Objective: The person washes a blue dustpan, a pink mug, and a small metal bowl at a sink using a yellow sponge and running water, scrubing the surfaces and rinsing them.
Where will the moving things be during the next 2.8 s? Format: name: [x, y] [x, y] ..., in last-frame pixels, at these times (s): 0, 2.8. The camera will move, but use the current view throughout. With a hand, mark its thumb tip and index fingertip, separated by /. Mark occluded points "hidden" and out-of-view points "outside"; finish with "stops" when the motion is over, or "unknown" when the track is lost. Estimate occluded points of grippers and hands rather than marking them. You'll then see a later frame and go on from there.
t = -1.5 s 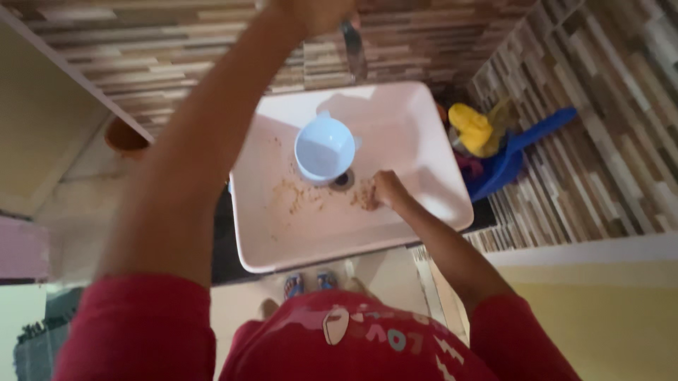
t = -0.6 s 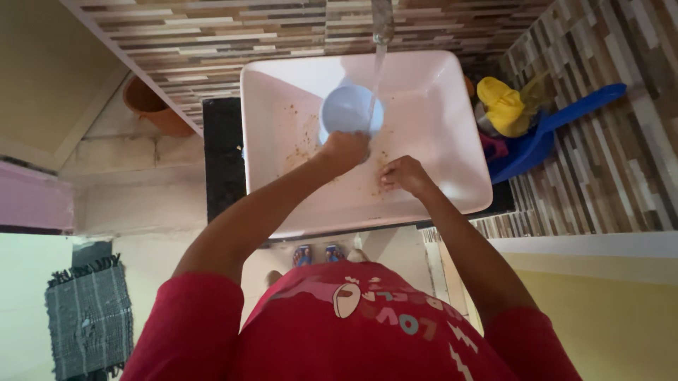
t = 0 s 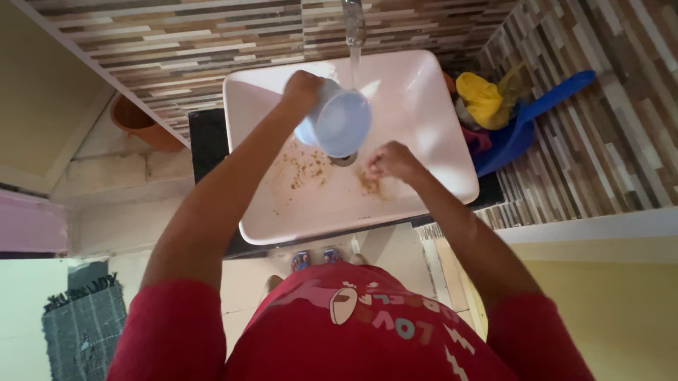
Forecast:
light blue cat-ear bowl: [335, 122] [340, 100]
left hand: [324, 82]/[324, 89] [337, 126]/[345, 123]
right hand: [373, 166]/[368, 165] outside

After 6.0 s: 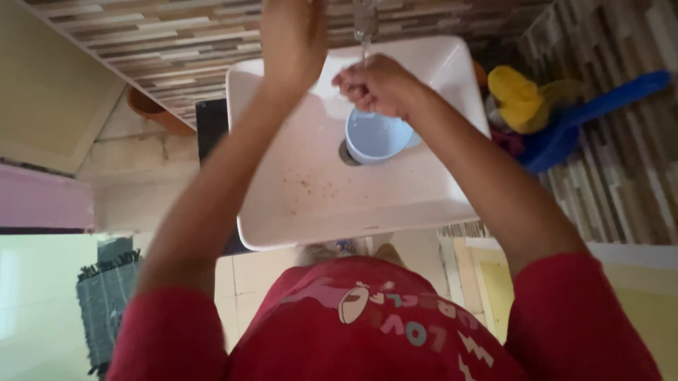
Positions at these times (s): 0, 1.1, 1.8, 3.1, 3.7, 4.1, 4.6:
light blue cat-ear bowl: [378, 134] [363, 167] [386, 156] [380, 136] [380, 134] [378, 135] [350, 132]
yellow scrubbing cloth: [516, 97] [516, 97] [516, 97] hidden [367, 131] [361, 134] [359, 128]

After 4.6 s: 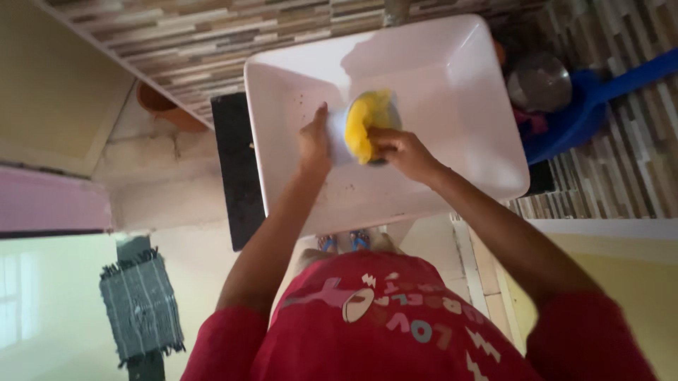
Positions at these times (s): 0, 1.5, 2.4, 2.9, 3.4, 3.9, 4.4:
light blue cat-ear bowl: [360, 127] [366, 123] [355, 117] [333, 122] [334, 88] [324, 143] [333, 118]
yellow scrubbing cloth: [367, 124] [386, 146] [382, 101] [332, 130] [347, 84] [325, 161] [351, 100]
left hand: [323, 105]/[334, 124] [349, 108]/[345, 128] [331, 142]/[330, 123] [333, 102]/[324, 88] [335, 105]/[331, 96] [338, 105]/[338, 100] [353, 102]/[354, 102]
right hand: [375, 154]/[365, 141] [400, 129]/[376, 125] [355, 146]/[361, 125] [333, 172]/[332, 148] [327, 153]/[332, 112] [335, 176]/[324, 159] [336, 130]/[335, 115]

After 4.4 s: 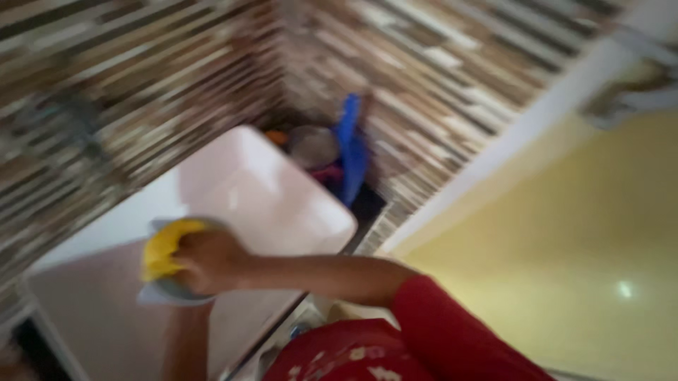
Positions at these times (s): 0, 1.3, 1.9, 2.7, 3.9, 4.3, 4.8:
light blue cat-ear bowl: [182, 262] [218, 237] [232, 242] [220, 263] [192, 271] [195, 273] [209, 275]
yellow scrubbing cloth: [169, 248] [206, 232] [211, 273] [211, 287] [209, 254] [208, 275] [214, 248]
left hand: [190, 239]/[195, 236] [177, 237]/[196, 237] [192, 239]/[208, 230] [175, 252]/[194, 247] [153, 264]/[171, 279] [144, 270]/[171, 283] [157, 276]/[175, 269]
right hand: [179, 277]/[171, 265] [209, 252]/[200, 242] [224, 268]/[210, 274] [217, 277]/[204, 283] [209, 302]/[204, 274] [202, 310]/[197, 288] [214, 226]/[204, 228]

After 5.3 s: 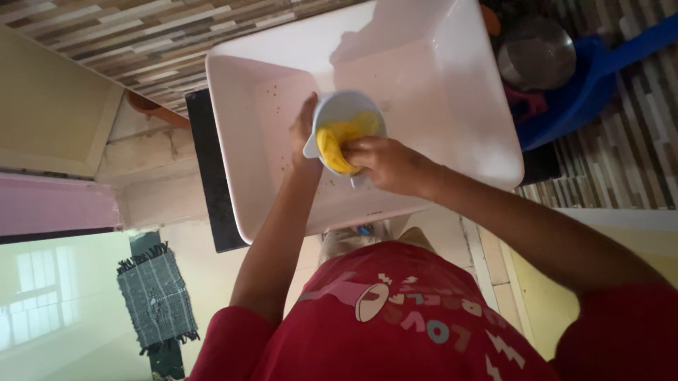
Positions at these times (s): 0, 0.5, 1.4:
light blue cat-ear bowl: [349, 129] [334, 118] [326, 119]
yellow scrubbing cloth: [344, 141] [358, 155] [383, 102]
left hand: [313, 96]/[329, 98] [304, 86]/[309, 117] [298, 106]/[310, 112]
right hand: [355, 161]/[340, 149] [348, 141]/[343, 135] [395, 106]/[390, 93]

